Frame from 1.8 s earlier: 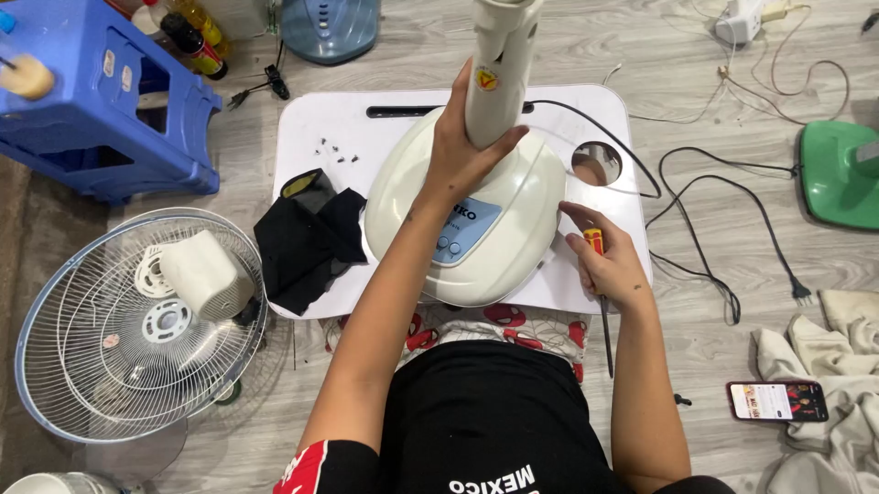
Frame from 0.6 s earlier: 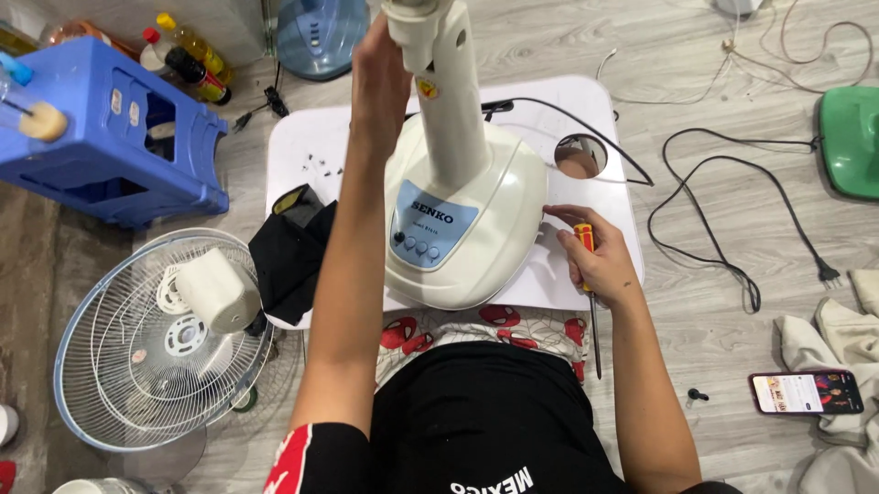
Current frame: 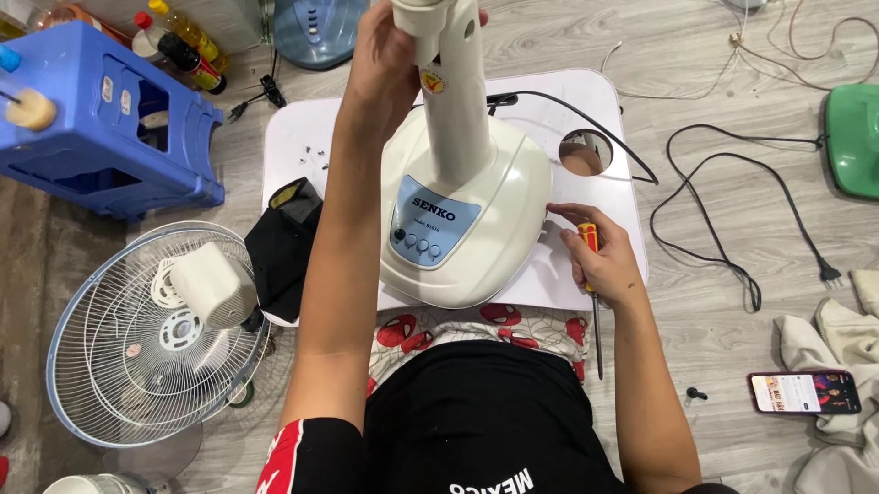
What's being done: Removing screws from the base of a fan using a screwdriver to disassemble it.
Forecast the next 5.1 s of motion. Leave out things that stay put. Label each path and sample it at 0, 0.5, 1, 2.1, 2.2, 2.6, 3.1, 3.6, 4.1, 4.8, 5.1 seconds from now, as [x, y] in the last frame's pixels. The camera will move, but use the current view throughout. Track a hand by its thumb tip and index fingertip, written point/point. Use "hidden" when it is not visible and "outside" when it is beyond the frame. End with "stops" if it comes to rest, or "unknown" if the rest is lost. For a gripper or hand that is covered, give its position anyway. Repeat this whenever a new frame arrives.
white fan stand with black-bottomed base: [460, 196] [459, 198] [456, 200] [470, 229] [492, 240] [538, 228] [498, 212] [466, 196] [428, 175] [422, 176] [431, 178]
red and yellow screwdriver: [591, 281] [591, 281] [590, 283] [612, 293] [636, 295] [658, 309] [631, 261] [625, 242] [608, 221] [587, 222] [586, 224]
left hand: [409, 55]/outside [426, 63]/outside [444, 68]/[413, 24] [505, 96]/[467, 38] [514, 75]/outside [495, 58]/[502, 50] [481, 74]/[491, 72] [470, 81]/[497, 90] [425, 105]/[451, 106] [352, 186]/[376, 173] [335, 134]/[357, 123]
right hand: [564, 236]/[559, 213] [564, 237]/[556, 211] [563, 235]/[557, 210] [614, 245]/[623, 212] [633, 256]/[650, 216] [630, 295]/[708, 223] [586, 259]/[616, 205] [566, 234]/[619, 151] [536, 213]/[592, 111] [523, 215]/[574, 119] [526, 219]/[575, 127]

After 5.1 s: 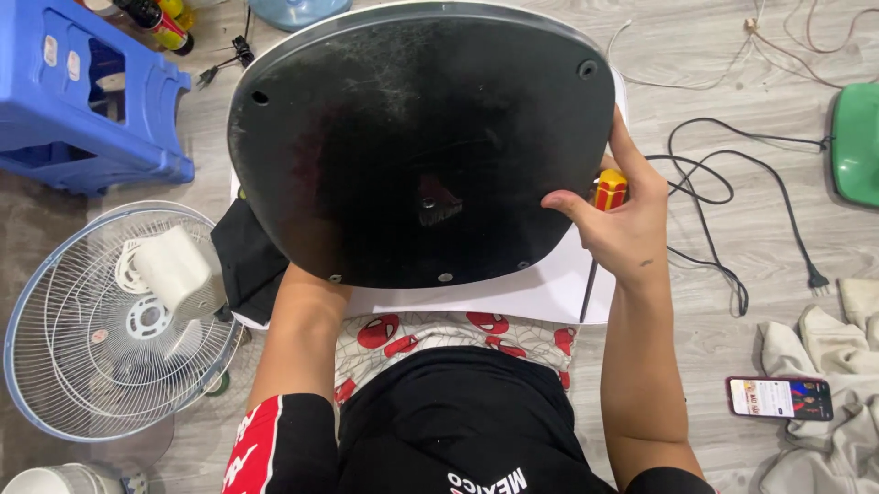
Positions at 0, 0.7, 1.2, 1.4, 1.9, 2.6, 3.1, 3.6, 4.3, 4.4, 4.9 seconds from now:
white fan stand with black-bottomed base: [426, 145] [459, 154] [471, 157] [472, 138] [483, 50] [508, 51] [513, 49] [491, 28] [547, 75] [574, 98] [592, 105]
red and yellow screwdriver: [604, 217] [625, 223] [624, 234] [633, 223] [638, 134] [634, 97] [634, 88] [748, 60] hidden hidden hidden
dark cloth with yellow lining: [247, 254] [247, 254] [247, 254] [247, 254] [247, 254] [247, 254] [247, 254] [247, 254] [247, 254] [247, 254] [273, 225]
left hand: [310, 82]/[336, 67] [313, 192]/[312, 122] [344, 207]/[340, 143] [337, 178]/[330, 108] [367, 87]/[367, 24] [415, 98]/[391, 33] [430, 107]/[397, 44] [434, 113]/[402, 49] [461, 137]/[424, 59] [431, 137]/[422, 68] [288, 200]/[292, 190]
right hand: [536, 205]/[604, 100] [569, 183]/[629, 83] [580, 177]/[632, 89] [589, 164]/[639, 73] [593, 81]/outside [592, 60]/outside [602, 52]/outside outside [627, 50]/[563, 19] [631, 49]/[562, 19] [638, 48]/[566, 29]

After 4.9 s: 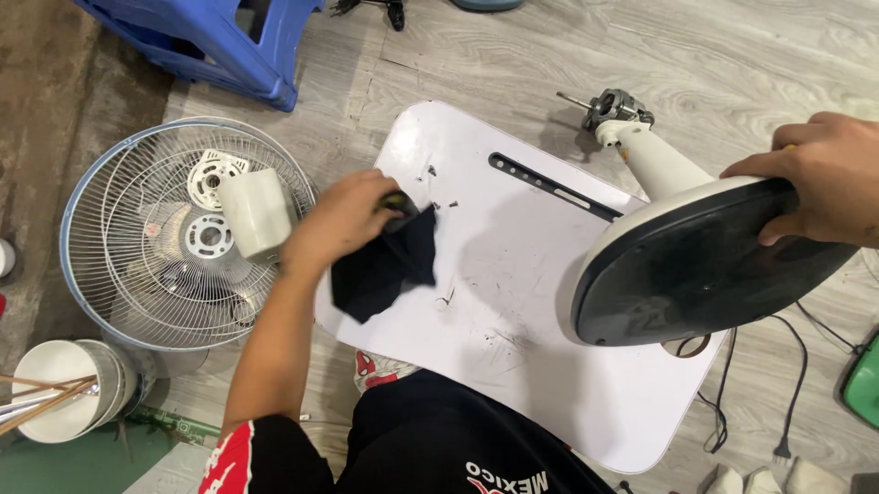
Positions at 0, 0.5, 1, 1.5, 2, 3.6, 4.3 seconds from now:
white fan stand with black-bottomed base: [707, 258] [708, 252] [710, 266] [708, 255] [702, 248] [665, 191] [667, 221]
red and yellow screwdriver: hidden hidden hidden [758, 195] [750, 195] [861, 337] [678, 404]
dark cloth with yellow lining: [382, 254] [376, 279] [502, 73] [581, 69] [581, 69] [581, 69] hidden
left hand: [393, 214]/[397, 199] [331, 269]/[354, 245] [506, 16]/outside [526, 77]/[543, 35] [593, 294]/[622, 191] [555, 243]/[523, 151] [566, 265]/[549, 192]
right hand: [783, 242]/[731, 177] [777, 236]/[731, 170] [767, 255]/[724, 186] [772, 257]/[728, 200] [757, 244]/[726, 194] outside [724, 454]/[732, 444]

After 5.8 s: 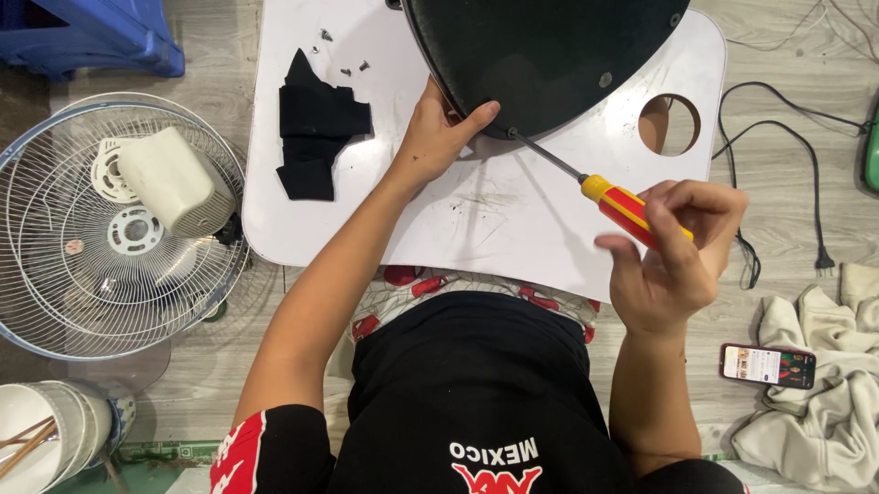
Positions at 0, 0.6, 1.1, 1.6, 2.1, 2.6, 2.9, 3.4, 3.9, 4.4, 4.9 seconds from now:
white fan stand with black-bottomed base: [543, 34] [544, 38] [540, 38] [540, 38] [540, 38] [523, 51] [518, 58] [522, 56] [524, 49] [531, 34] [531, 34]
red and yellow screwdriver: [602, 192] [600, 186] [617, 185] [639, 185] [615, 177] [597, 181] [593, 179] [596, 178] [602, 179] [648, 184] [644, 176]
small metal screw: [512, 132] [514, 129] [510, 127] [505, 122] [500, 117] [499, 121] [498, 123] [501, 124] [502, 127] [513, 114] [513, 114]
left hand: [496, 109]/[470, 69] [499, 110]/[469, 68] [481, 145]/[469, 140] [493, 128]/[500, 114] [460, 112]/[459, 88] [466, 95]/[425, 44] [468, 98]/[429, 46] [471, 100]/[430, 49] [472, 103]/[428, 49] [492, 129]/[398, 44] [482, 126]/[393, 51]
right hand: [592, 230]/[643, 202] [608, 228]/[663, 200] [660, 216]/[702, 212] [678, 221]/[742, 215] [646, 219]/[710, 210] [603, 232]/[663, 218] [619, 217]/[664, 213] [622, 218]/[686, 204] [626, 215]/[702, 201] [688, 208]/[754, 203] [712, 197]/[761, 182]

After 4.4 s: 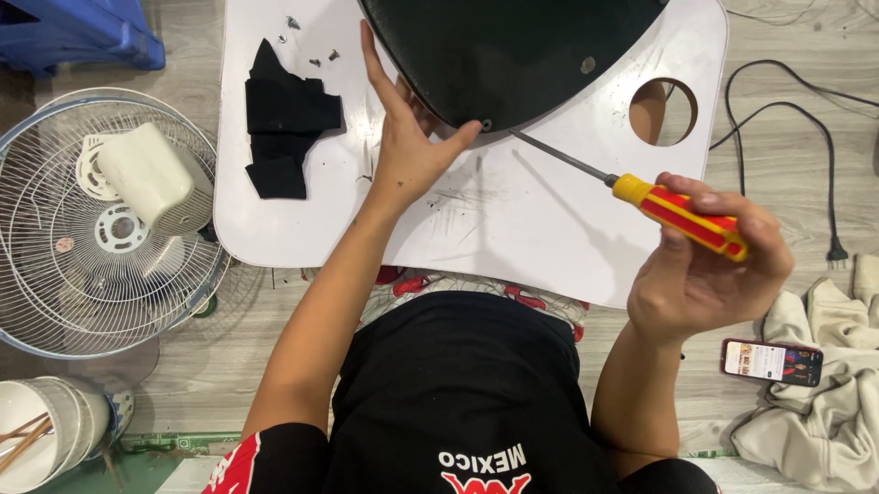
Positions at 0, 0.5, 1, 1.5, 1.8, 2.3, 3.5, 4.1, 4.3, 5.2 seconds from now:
white fan stand with black-bottomed base: [505, 37] [505, 37] [505, 37] [505, 37] [505, 37] [505, 37] outside [518, 51] [515, 64] [522, 57]
red and yellow screwdriver: [632, 191] [640, 174] [571, 183] [541, 166] [543, 156] [545, 162] [609, 188] [594, 182] [585, 185] [567, 189]
small metal screw: [486, 123] [486, 123] [486, 123] [486, 123] [486, 123] [486, 123] [531, 116] [501, 121] [497, 123] [479, 128]
left hand: [479, 124]/[370, 40] [468, 122]/[367, 47] [472, 182]/[472, 176] [483, 153]/[489, 146] [487, 145]/[490, 141] [496, 150]/[493, 145] [472, 74]/[428, 35] [488, 91]/[476, 78] stops
right hand: [677, 216]/[743, 217] [712, 198]/[767, 182] [626, 179]/[656, 172] [553, 184]/[568, 159] [559, 174]/[570, 153] [558, 181]/[571, 160] [604, 207]/[656, 218] [604, 206]/[607, 158] [615, 205]/[585, 147] [675, 246]/[626, 257]

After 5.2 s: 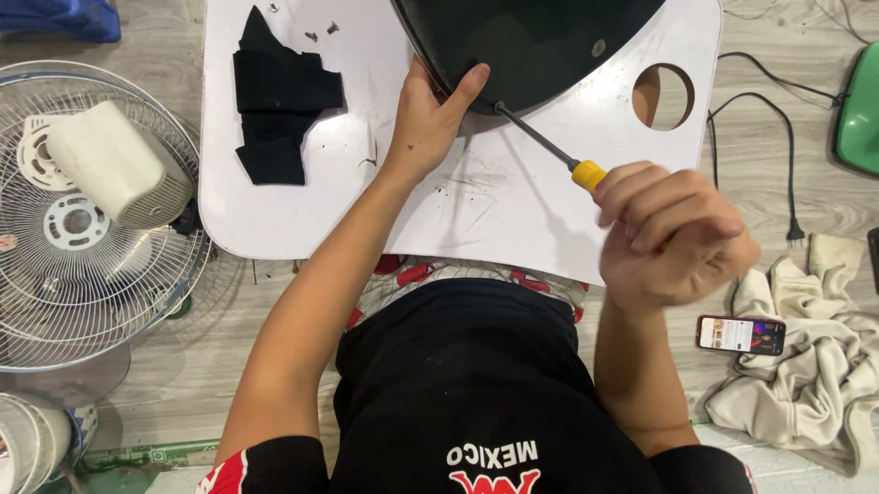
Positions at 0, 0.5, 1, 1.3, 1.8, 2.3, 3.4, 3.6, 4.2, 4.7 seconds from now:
white fan stand with black-bottomed base: [522, 30] [525, 32] [518, 29] [516, 28] [516, 32] [519, 4] [519, 4] [519, 4] [519, 4] outside
red and yellow screwdriver: [588, 174] [588, 167] [591, 176] [609, 169] [672, 163] [630, 172] [747, 214] [778, 181] [828, 38] [798, 48]
small metal screw: [500, 106] [504, 101] [501, 101] [501, 103] [517, 108] [493, 148] [473, 168] [470, 170] [454, 167] [454, 167]
left hand: [483, 73]/[466, 56] [486, 72]/[468, 46] [481, 73]/[462, 55] [482, 76]/[459, 48] [467, 87]/[410, 25] [514, 170]/[509, 134] [466, 186]/[447, 197] [469, 167]/[470, 156] [464, 129]/[399, 76] [457, 120]/[432, 106]
right hand: [715, 233]/[649, 245] [666, 215]/[647, 224] [588, 235]/[641, 200] [620, 211]/[680, 176] [733, 197]/[809, 173] [721, 189]/[739, 156] [856, 207]/[802, 233] outside/[848, 210] outside/[845, 48] [874, 21]/[802, 79]

